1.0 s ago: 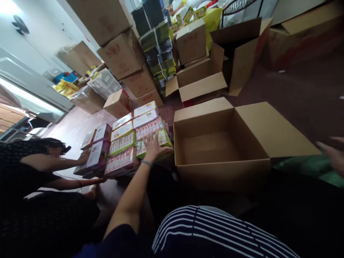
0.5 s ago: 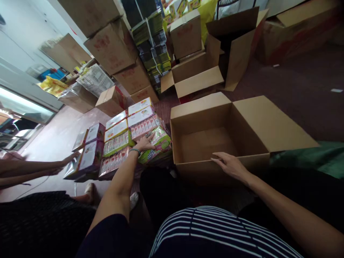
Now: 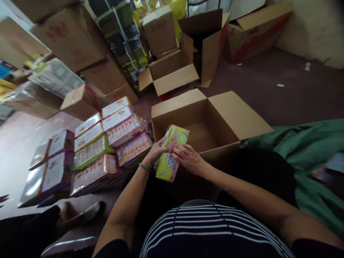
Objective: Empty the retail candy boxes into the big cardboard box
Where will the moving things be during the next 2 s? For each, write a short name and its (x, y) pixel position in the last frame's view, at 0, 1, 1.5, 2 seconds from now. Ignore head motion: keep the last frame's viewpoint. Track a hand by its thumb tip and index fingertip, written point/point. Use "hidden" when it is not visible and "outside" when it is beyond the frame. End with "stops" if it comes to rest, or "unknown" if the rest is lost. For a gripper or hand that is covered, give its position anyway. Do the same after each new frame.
green and pink guava candy box: (171, 153) (177, 136) (176, 126) (174, 124)
right hand: (178, 159)/(171, 156) (182, 119)/(186, 124) (193, 109)/(195, 109) (196, 112)/(197, 111)

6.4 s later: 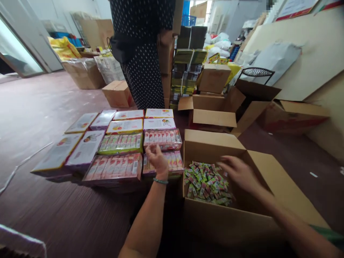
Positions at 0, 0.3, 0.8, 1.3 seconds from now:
pink and yellow grapefruit candy box: (169, 162) (160, 162) (162, 166) (216, 166)
left hand: (157, 147)/(154, 146) (144, 148)/(142, 149) (144, 145)/(144, 145) (200, 155)/(191, 151)
right hand: (209, 161)/(212, 159) (160, 171)/(160, 152) (165, 179)/(156, 159) (214, 167)/(212, 162)

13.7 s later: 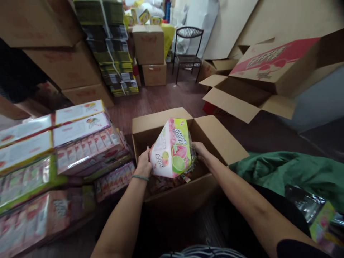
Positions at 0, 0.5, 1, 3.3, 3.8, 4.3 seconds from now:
green and pink guava candy box: (172, 148) (167, 146) (162, 143) outside hidden hidden
pink and red fruit candy box: (90, 152) (90, 152) (90, 152) (90, 152) (90, 152) (87, 159)

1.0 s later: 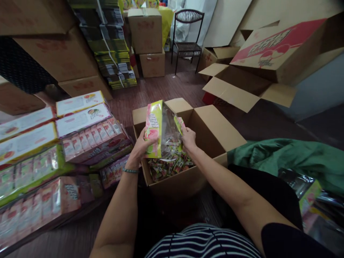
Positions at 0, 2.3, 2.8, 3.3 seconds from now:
green and pink guava candy box: (163, 130) outside hidden hidden
right hand: (180, 123)/(182, 132) outside unknown

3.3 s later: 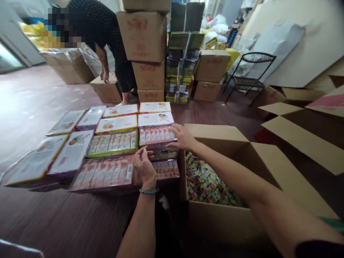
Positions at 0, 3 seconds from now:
pink and red fruit candy box: (158, 136) (224, 164)
left hand: (145, 149)/(146, 148) (208, 139)/(213, 145)
right hand: (168, 146)/(168, 130) (231, 143)/(232, 150)

